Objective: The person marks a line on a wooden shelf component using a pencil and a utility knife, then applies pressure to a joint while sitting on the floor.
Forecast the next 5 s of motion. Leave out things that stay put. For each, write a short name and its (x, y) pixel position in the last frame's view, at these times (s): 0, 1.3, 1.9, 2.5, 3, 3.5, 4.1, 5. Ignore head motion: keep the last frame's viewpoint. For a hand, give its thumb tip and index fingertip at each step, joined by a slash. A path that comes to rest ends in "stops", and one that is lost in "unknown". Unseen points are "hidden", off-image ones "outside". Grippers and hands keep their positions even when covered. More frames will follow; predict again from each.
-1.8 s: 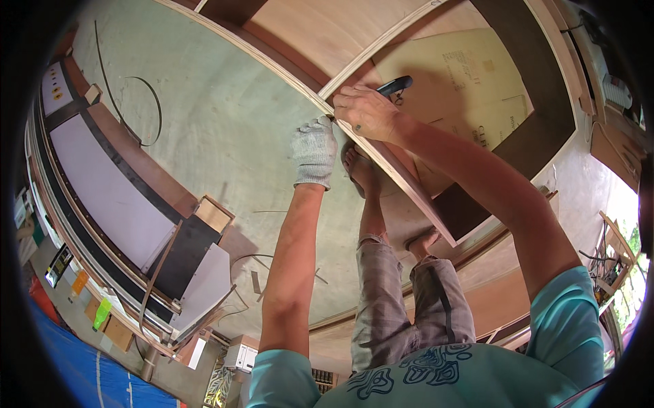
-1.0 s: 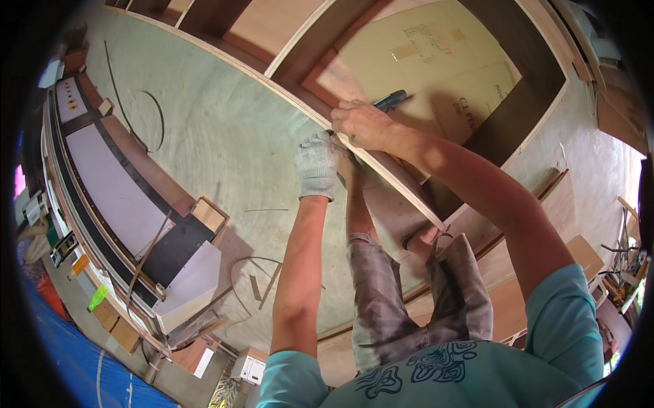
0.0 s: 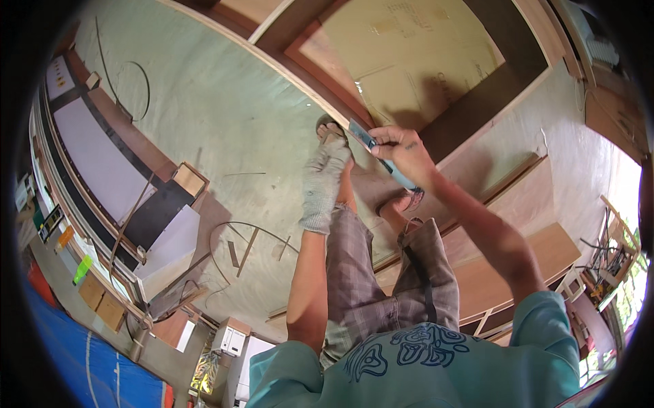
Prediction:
blue and black utility knife: (383, 158) (421, 230) (378, 133) (293, 28) (292, 23) (318, 43) (354, 75) (296, 32)
left hand: (336, 149)/(337, 150) (279, 66)/(267, 75) (262, 91)/(261, 87) (259, 71)/(247, 59) (254, 64)/(252, 64) (272, 79)/(271, 75) (309, 113)/(306, 106) (259, 76)/(257, 78)
right hand: (373, 153)/(368, 138) (418, 227)/(413, 222) (387, 148)/(374, 129) (286, 43)/(266, 45) (278, 48)/(264, 48) (295, 67)/(285, 64) (330, 101)/(324, 96) (288, 51)/(278, 51)

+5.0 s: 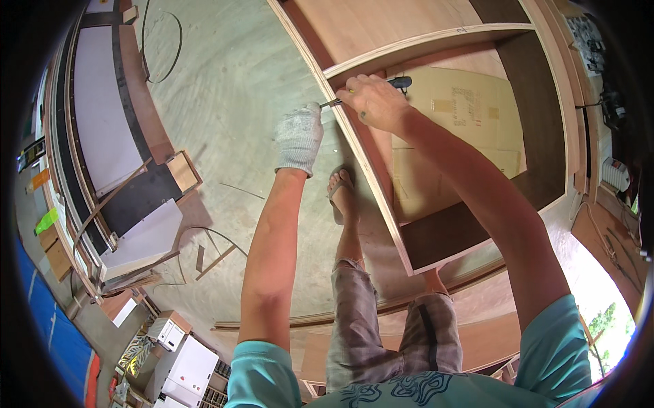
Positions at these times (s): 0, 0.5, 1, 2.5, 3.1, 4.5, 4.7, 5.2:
blue and black utility knife: (376, 89) (381, 95) (381, 92) (418, 191) (405, 155) (409, 161) (418, 187) (428, 234)
left hand: (317, 115)/(313, 115) (324, 115)/(319, 117) (327, 113)/(324, 114) (368, 210)/(367, 204) (354, 174)/(348, 174) (359, 179)/(353, 177) (367, 199)/(362, 198) (384, 242)/(382, 239)
right hand: (361, 107)/(351, 101) (360, 109)/(350, 103) (360, 110)/(351, 102) (403, 205)/(398, 198) (384, 169)/(379, 165) (387, 175)/(383, 170) (399, 200)/(392, 193) (412, 242)/(408, 236)

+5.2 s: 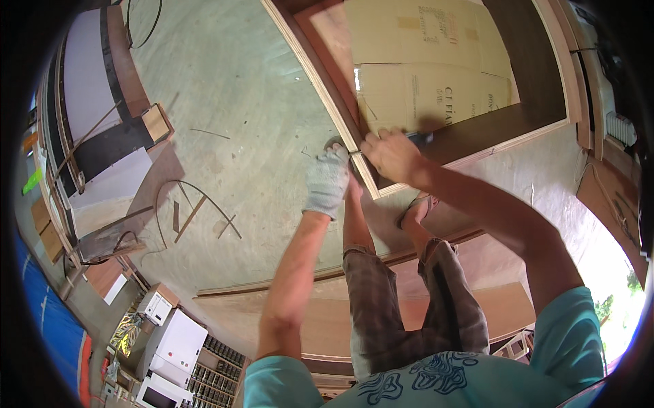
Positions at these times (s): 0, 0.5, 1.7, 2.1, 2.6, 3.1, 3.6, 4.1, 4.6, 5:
blue and black utility knife: (399, 144) (366, 52) (389, 105) (404, 139) (414, 173) (403, 138) (414, 171) (412, 158) (417, 169) (409, 154)
left hand: (344, 154)/(341, 151) (307, 79)/(302, 78) (327, 120)/(324, 118) (347, 157)/(343, 152) (362, 194)/(359, 191) (346, 157)/(343, 154) (361, 195)/(359, 192) (358, 179)/(355, 176) (362, 187)/(358, 184) (354, 175)/(350, 165)
right hand: (379, 153)/(373, 146) (345, 72)/(327, 65) (360, 120)/(352, 112) (379, 157)/(372, 149) (393, 187)/(385, 181) (379, 155)/(370, 146) (394, 191)/(387, 184) (389, 177)/(384, 172) (395, 184)/(385, 177) (386, 170)/(380, 166)

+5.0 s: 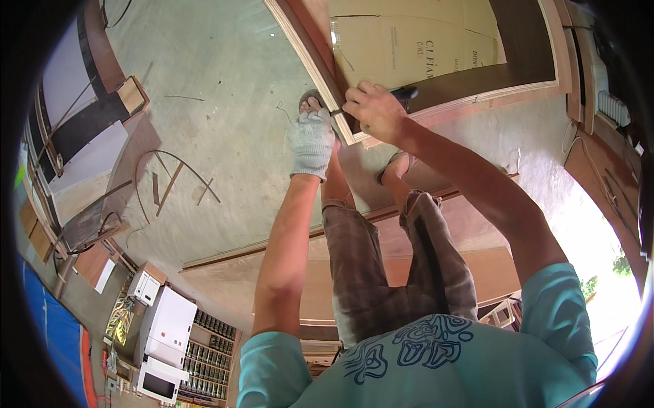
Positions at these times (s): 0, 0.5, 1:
blue and black utility knife: (384, 100) (393, 127) (425, 182)
left hand: (327, 123)/(322, 112) (338, 149)/(336, 146) (347, 159)/(342, 157)
right hand: (359, 115)/(354, 111) (368, 144)/(366, 140) (410, 194)/(403, 181)

